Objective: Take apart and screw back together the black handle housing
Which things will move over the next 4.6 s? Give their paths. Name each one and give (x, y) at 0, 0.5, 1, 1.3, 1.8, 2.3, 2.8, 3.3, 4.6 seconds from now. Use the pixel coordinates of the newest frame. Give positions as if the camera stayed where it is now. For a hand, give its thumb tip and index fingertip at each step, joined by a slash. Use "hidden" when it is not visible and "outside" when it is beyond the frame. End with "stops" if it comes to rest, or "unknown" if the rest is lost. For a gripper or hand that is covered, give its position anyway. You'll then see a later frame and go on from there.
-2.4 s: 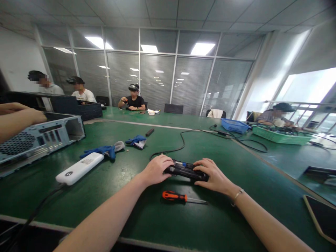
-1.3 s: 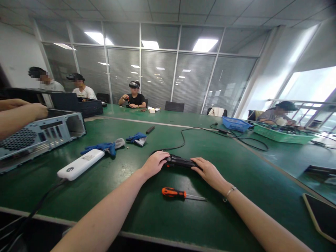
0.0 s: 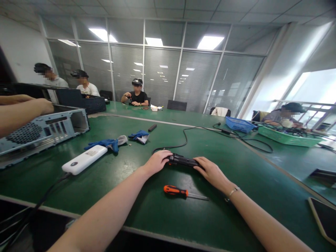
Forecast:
orange and black screwdriver: (181, 193) (181, 193) (181, 193) (181, 193) (179, 190) (199, 155) (191, 163) (188, 167) (185, 167)
black corded electric screwdriver body: (185, 163) (185, 164) (186, 165) (187, 166) (186, 168) (188, 172) (186, 172) (184, 171) (181, 172)
black handle housing cover: (183, 160) (184, 162) (184, 162) (184, 164) (180, 166) (184, 169) (182, 167) (180, 167) (178, 167)
left hand: (168, 160)/(173, 155) (169, 162)/(174, 155) (169, 164)/(175, 157) (169, 167)/(174, 158) (172, 172)/(177, 163) stops
right hand: (196, 166)/(192, 160) (197, 166)/(193, 160) (197, 168)/(193, 161) (197, 170)/(194, 163) (184, 192)/(181, 177) (195, 159)/(207, 142) (190, 168)/(192, 152) (188, 170)/(186, 158) (187, 173)/(184, 160)

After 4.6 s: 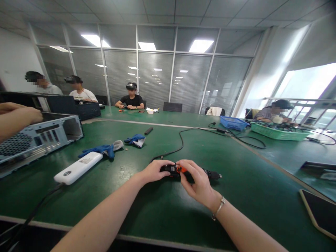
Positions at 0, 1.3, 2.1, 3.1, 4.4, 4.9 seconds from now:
orange and black screwdriver: (181, 169) (184, 165) (186, 162) (191, 151) stops
black corded electric screwdriver body: (178, 175) (182, 175) (182, 174) (188, 178) stops
black handle housing cover: (175, 170) (177, 171) (178, 171) (185, 175) stops
left hand: (170, 175)/(175, 165) (169, 175)/(175, 165) (169, 175)/(175, 165) (174, 180)/(180, 170) stops
right hand: (183, 176)/(178, 163) (185, 172)/(186, 155) (185, 170)/(188, 152) (188, 159)/(195, 142) (187, 161)/(192, 146) (189, 161)/(192, 145)

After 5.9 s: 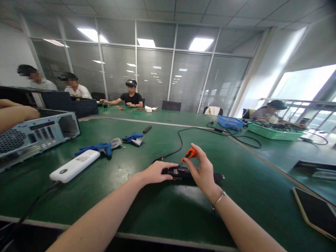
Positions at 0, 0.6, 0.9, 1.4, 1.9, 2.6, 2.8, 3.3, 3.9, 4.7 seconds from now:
orange and black screwdriver: (190, 154) (192, 157) (179, 165) (167, 163) (167, 158) (169, 159) (168, 159) (168, 159) (169, 160) (173, 162)
black corded electric screwdriver body: (186, 176) (185, 177) (187, 176) (199, 176) (199, 176) (201, 175) (199, 175) (199, 176) (199, 176) (180, 177)
black handle housing cover: (182, 172) (182, 173) (177, 173) (195, 174) (195, 173) (197, 173) (194, 173) (194, 174) (195, 174) (172, 172)
left hand: (173, 180)/(179, 166) (172, 181)/(177, 169) (174, 181)/(177, 171) (172, 178)/(171, 174) (171, 178)/(172, 175) (172, 178)/(172, 176) (171, 177)/(173, 175) (171, 177)/(172, 176) (172, 178)/(172, 175) (173, 180)/(174, 173)
right hand: (187, 160)/(192, 145) (191, 163)/(199, 148) (180, 170)/(185, 160) (166, 166)/(163, 154) (169, 164)/(164, 151) (170, 164)/(166, 151) (170, 166)/(165, 150) (169, 165)/(167, 151) (172, 165)/(167, 151) (173, 167)/(171, 153)

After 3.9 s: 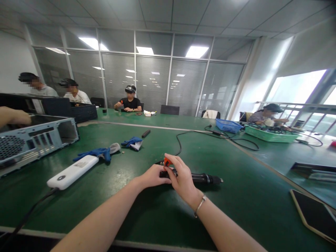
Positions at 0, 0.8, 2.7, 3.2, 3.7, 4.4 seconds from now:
orange and black screwdriver: (167, 163) (171, 165) (174, 199) stops
black corded electric screwdriver body: (196, 178) (177, 179) (241, 163) (248, 165) stops
black handle housing cover: (193, 177) (171, 176) (239, 160) (246, 162) (233, 161) (182, 176)
left hand: (170, 181)/(171, 178) (171, 184)/(173, 177) (168, 175)/(170, 168) (167, 176)/(170, 171) (167, 176)/(170, 172) (169, 184)/(172, 164)
right hand: (170, 168)/(165, 155) (171, 171)/(169, 156) (244, 167)/(250, 171) (258, 166)/(264, 173) (240, 167)/(245, 172) (193, 180)/(191, 174)

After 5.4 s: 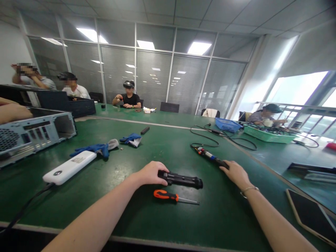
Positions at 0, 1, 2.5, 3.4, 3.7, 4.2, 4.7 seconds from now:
black corded electric screwdriver body: (218, 162) (182, 166) (180, 167) (182, 170) stops
black handle housing cover: (181, 180) (180, 169) (178, 164) (179, 167) stops
left hand: (167, 186)/(170, 175) (167, 172)/(172, 163) (163, 170)/(168, 156) (165, 175)/(170, 160) (165, 176)/(169, 161) (164, 177)/(169, 161) (166, 174)/(169, 162)
right hand: (222, 166)/(222, 163) (192, 175)/(188, 166) (192, 172)/(186, 161) (193, 173)/(188, 163) (193, 175)/(187, 166) (191, 175)/(188, 167) (192, 176)/(189, 168)

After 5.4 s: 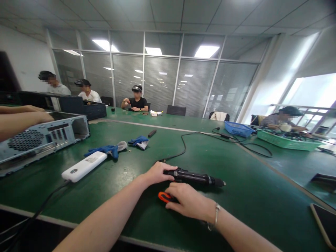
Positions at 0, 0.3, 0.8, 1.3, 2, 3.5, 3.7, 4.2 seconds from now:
orange and black screwdriver: (171, 200) (198, 164) (192, 171) (185, 171) (186, 170) (190, 170) stops
black corded electric screwdriver body: (192, 179) (189, 178) (187, 177) (183, 179) (184, 182) (187, 185) stops
black handle housing cover: (187, 176) (185, 174) (183, 174) (180, 176) (181, 179) (183, 181) stops
left hand: (174, 180)/(178, 168) (174, 181)/(178, 168) (175, 181)/(178, 168) (175, 181)/(179, 169) (175, 186)/(179, 172) (176, 188)/(182, 174) stops
right hand: (167, 208)/(167, 199) (197, 168)/(204, 154) (191, 174)/(193, 159) (186, 176)/(184, 162) (188, 179)/(187, 164) (190, 178)/(192, 162) (188, 177)/(190, 162) (189, 176)/(194, 162)

